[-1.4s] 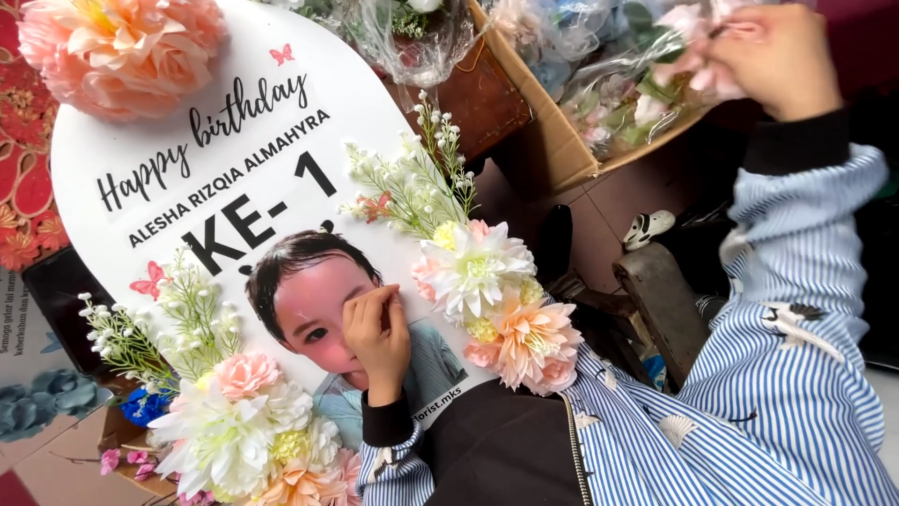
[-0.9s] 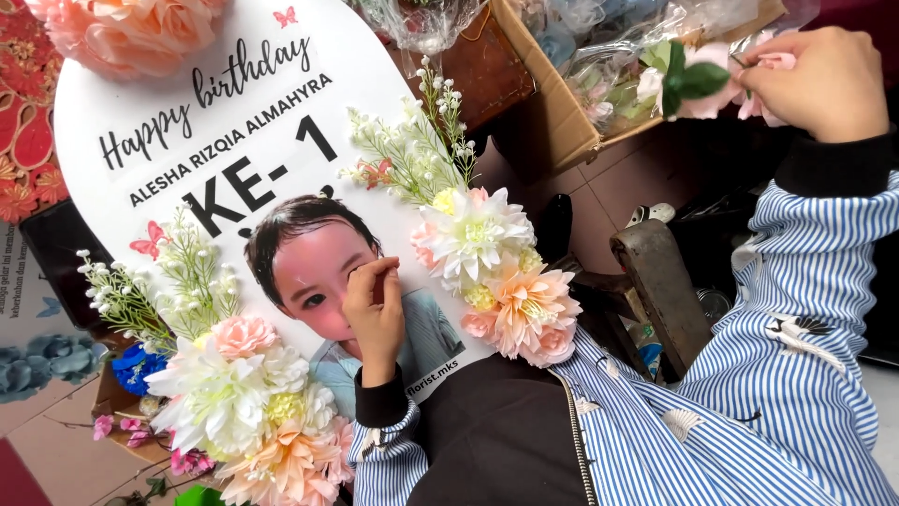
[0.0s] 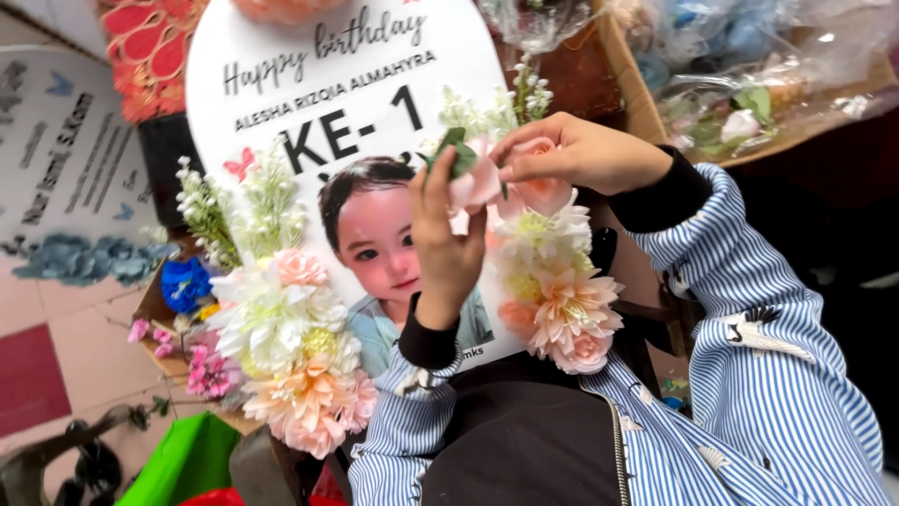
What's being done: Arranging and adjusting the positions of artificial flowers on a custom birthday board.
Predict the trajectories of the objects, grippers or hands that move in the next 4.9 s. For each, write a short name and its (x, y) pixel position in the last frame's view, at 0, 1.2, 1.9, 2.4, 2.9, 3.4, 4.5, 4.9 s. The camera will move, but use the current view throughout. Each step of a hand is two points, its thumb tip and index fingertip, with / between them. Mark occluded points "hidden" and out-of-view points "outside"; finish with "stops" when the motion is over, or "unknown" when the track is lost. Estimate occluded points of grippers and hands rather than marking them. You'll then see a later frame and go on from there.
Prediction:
large pale pink rose: (473, 179) (382, 231) (420, 280) (416, 257) (417, 216) (399, 214) (397, 213) (421, 204)
peach rosebud: (535, 171) (399, 190) stops
green leaf sprig: (451, 152) (403, 210) (422, 260) (443, 244) (433, 195) (413, 204) (436, 181) (413, 177)
left hand: (482, 197)/(453, 153) (391, 221)/(391, 241) (429, 265)/(441, 242) (438, 245)/(433, 228) (441, 239)/(382, 214) (428, 234)/(385, 214) (402, 235)/(405, 234) (443, 237)/(449, 241)
right hand: (508, 171)/(489, 156) (435, 192)/(415, 169) (442, 229)/(434, 226) (440, 211)/(434, 216) (459, 180)/(453, 181) (435, 230)/(434, 215) (447, 217)/(439, 197) (451, 215)/(437, 189)

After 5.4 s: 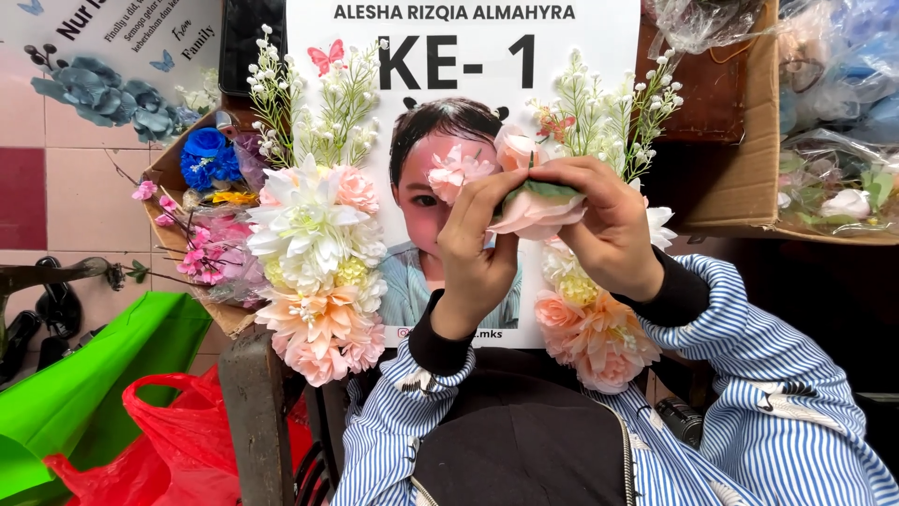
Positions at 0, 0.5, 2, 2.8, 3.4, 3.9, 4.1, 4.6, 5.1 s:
large pale pink rose: (537, 212) (556, 272) (517, 232) (530, 220) (553, 216) (548, 226) (548, 227) (545, 227) (519, 223)
green leaf sprig: (545, 190) (562, 254) (517, 206) (545, 189) (565, 175) (554, 188) (550, 192) (550, 187) (550, 179)
left hand: (517, 200)/(524, 171) (546, 237)/(561, 214) (520, 232)/(515, 188) (523, 210)/(531, 184) (541, 215)/(529, 182) (527, 207)/(538, 217) (526, 209)/(535, 223) (529, 202)/(542, 191) (536, 210)/(531, 195)
right hand: (548, 208)/(533, 176) (553, 264)/(562, 226) (586, 211)/(559, 173) (562, 189)/(565, 170) (583, 186)/(573, 180) (575, 183)/(572, 189) (573, 180)/(570, 184) (569, 177)/(567, 174) (556, 194)/(563, 172)

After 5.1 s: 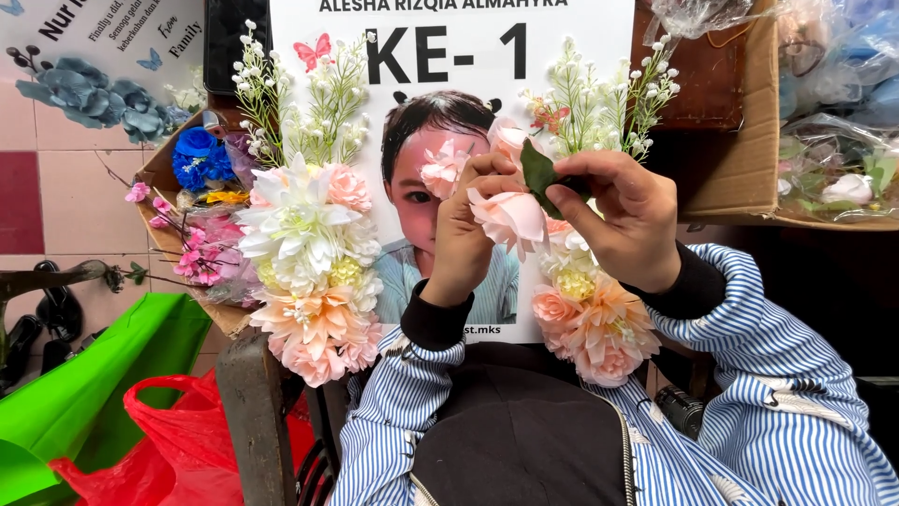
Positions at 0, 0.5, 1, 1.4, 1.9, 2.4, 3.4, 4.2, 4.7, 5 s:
large pale pink rose: (511, 219) (504, 211) (506, 205) (508, 206) (506, 201) (512, 219) (479, 219) (505, 233) (475, 241) (468, 240)
green leaf sprig: (541, 174) (544, 170) (549, 165) (549, 167) (553, 170) (556, 174) (508, 194) (544, 198) (533, 224) (526, 231)
left hand: (528, 206)/(523, 190) (521, 203)/(520, 187) (512, 204)/(514, 183) (511, 207)/(515, 193) (495, 198)/(509, 191) (507, 221)/(516, 198) (493, 224)/(493, 191) (514, 225)/(524, 208) (463, 232)/(506, 216) (441, 215)/(496, 219)
right hand: (547, 189)/(554, 167) (560, 172)/(568, 157) (546, 180)/(574, 145) (554, 177)/(608, 136) (547, 181)/(583, 152) (561, 174)/(574, 154) (527, 207)/(530, 190) (553, 187)/(551, 171) (549, 214)/(554, 207) (545, 220)/(550, 212)

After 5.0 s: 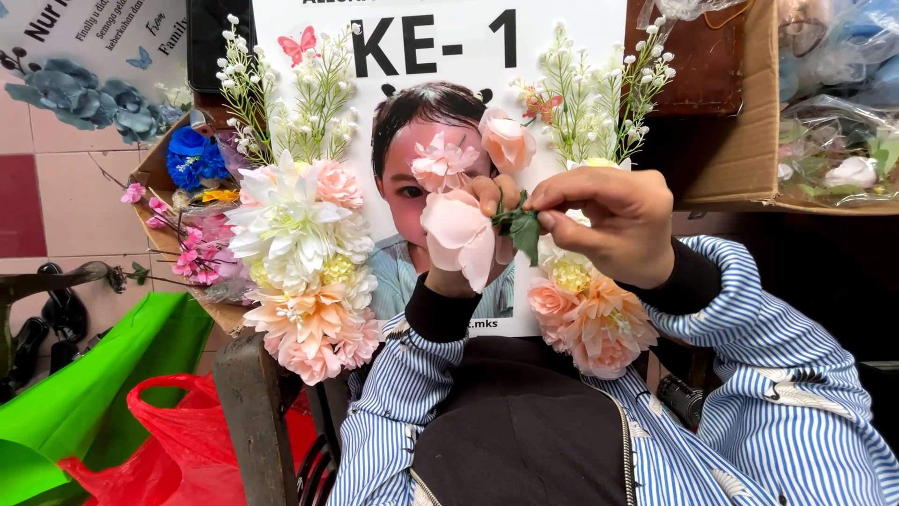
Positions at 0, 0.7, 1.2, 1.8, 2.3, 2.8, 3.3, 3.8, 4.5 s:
large pale pink rose: (461, 236) (467, 263) (462, 260) (500, 253) (446, 77) (445, 80) (435, 91) stops
peach rosebud: (506, 139) (506, 139) (506, 139) (506, 139) (506, 139) (506, 139) (506, 139) (507, 143) (521, 151)
ruffled light pink flower: (442, 160) (442, 160) (442, 160) (442, 160) (442, 160) (442, 160) (465, 170) (462, 161) (456, 191)
green leaf sprig: (520, 226) (528, 246) (533, 238) (519, 184) (579, 130) (573, 118) (571, 140) (553, 148) (558, 151)
left hand: (433, 212)/(490, 214) (486, 266)/(505, 246) (471, 268)/(498, 243) (506, 247)/(518, 215) (436, 95)/(430, 58) (440, 101)/(417, 41) (447, 179)/(462, 171) (447, 177)/(452, 153) (517, 174)/(501, 136)
right hand: (539, 214)/(543, 206) (542, 224)/(537, 225) (546, 214)/(546, 210) (538, 185)/(549, 132) (590, 119)/(579, 91) (583, 110)/(570, 90) (570, 129)/(553, 123) (534, 139)/(534, 132) (544, 144)/(533, 142)

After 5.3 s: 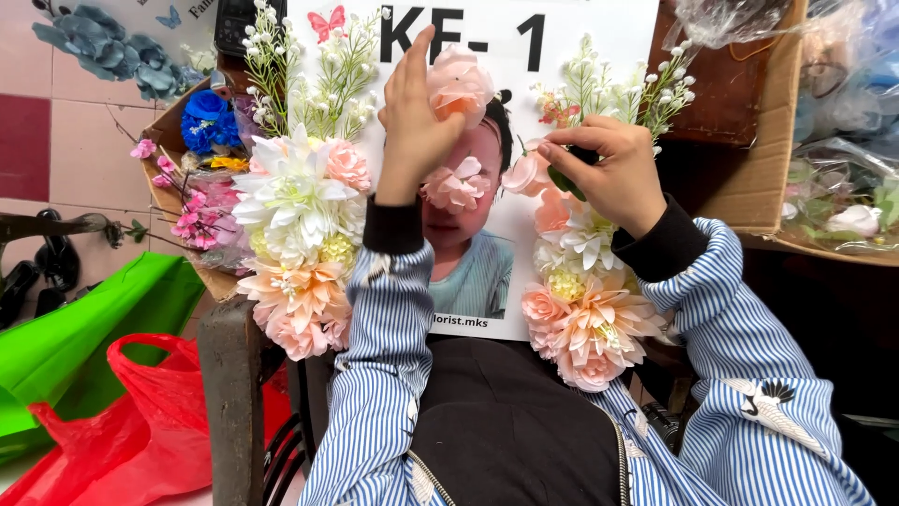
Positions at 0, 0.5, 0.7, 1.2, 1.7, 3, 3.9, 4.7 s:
large pale pink rose: (459, 84) (468, 101) (455, 95) (454, 143) (439, 104) (462, 122) stops
peach rosebud: (527, 173) (532, 152) (532, 152) (543, 131) (569, 102) (525, 130) stops
green leaf sprig: (570, 169) (583, 154) (564, 154) (593, 142) (641, 112) (548, 104) (595, 101) (550, 152)
left hand: (457, 112)/(428, 30) (463, 108)/(461, 83) (458, 110)/(456, 73) (463, 130)/(460, 114) (434, 107)/(437, 80) (449, 132)/(461, 97) (561, 148)/(548, 121) (545, 163)/(550, 160)
right hand: (545, 148)/(550, 137) (569, 126)/(564, 120) (540, 179)/(541, 113) (569, 145)/(561, 145) (599, 104)/(616, 102) (577, 113)/(576, 87) (580, 121)/(590, 111) (554, 162)/(555, 160)

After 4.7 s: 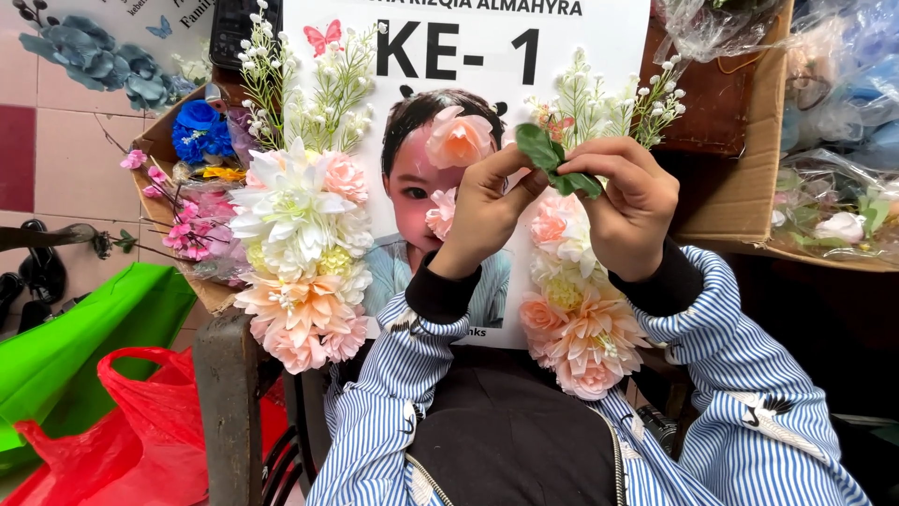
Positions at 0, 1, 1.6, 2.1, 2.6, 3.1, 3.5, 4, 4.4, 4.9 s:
green leaf sprig: (555, 162) (558, 161) (561, 156) (542, 167) (556, 160) (596, 123) (808, 4) hidden hidden hidden
small green plastic calyx: hidden hidden hidden hidden hidden (546, 169) (505, 151) (521, 154) (533, 157) (549, 160)
left hand: (549, 172)/(555, 170) (545, 173)/(552, 182) (544, 170)/(550, 155) (542, 185)/(551, 193) (534, 190)/(528, 209) (541, 179)/(547, 203) (496, 163)/(516, 171) (468, 145)/(483, 158) (506, 138)/(531, 127) (519, 155)/(535, 135)
right hand: (560, 172)/(560, 170) (561, 161)/(558, 164) (546, 165)/(551, 155) (549, 171)/(542, 178) (541, 176)/(538, 171) (601, 124)/(603, 110) (809, 24)/(830, 18) outside (641, 93)/(643, 61) (555, 167)/(556, 138)

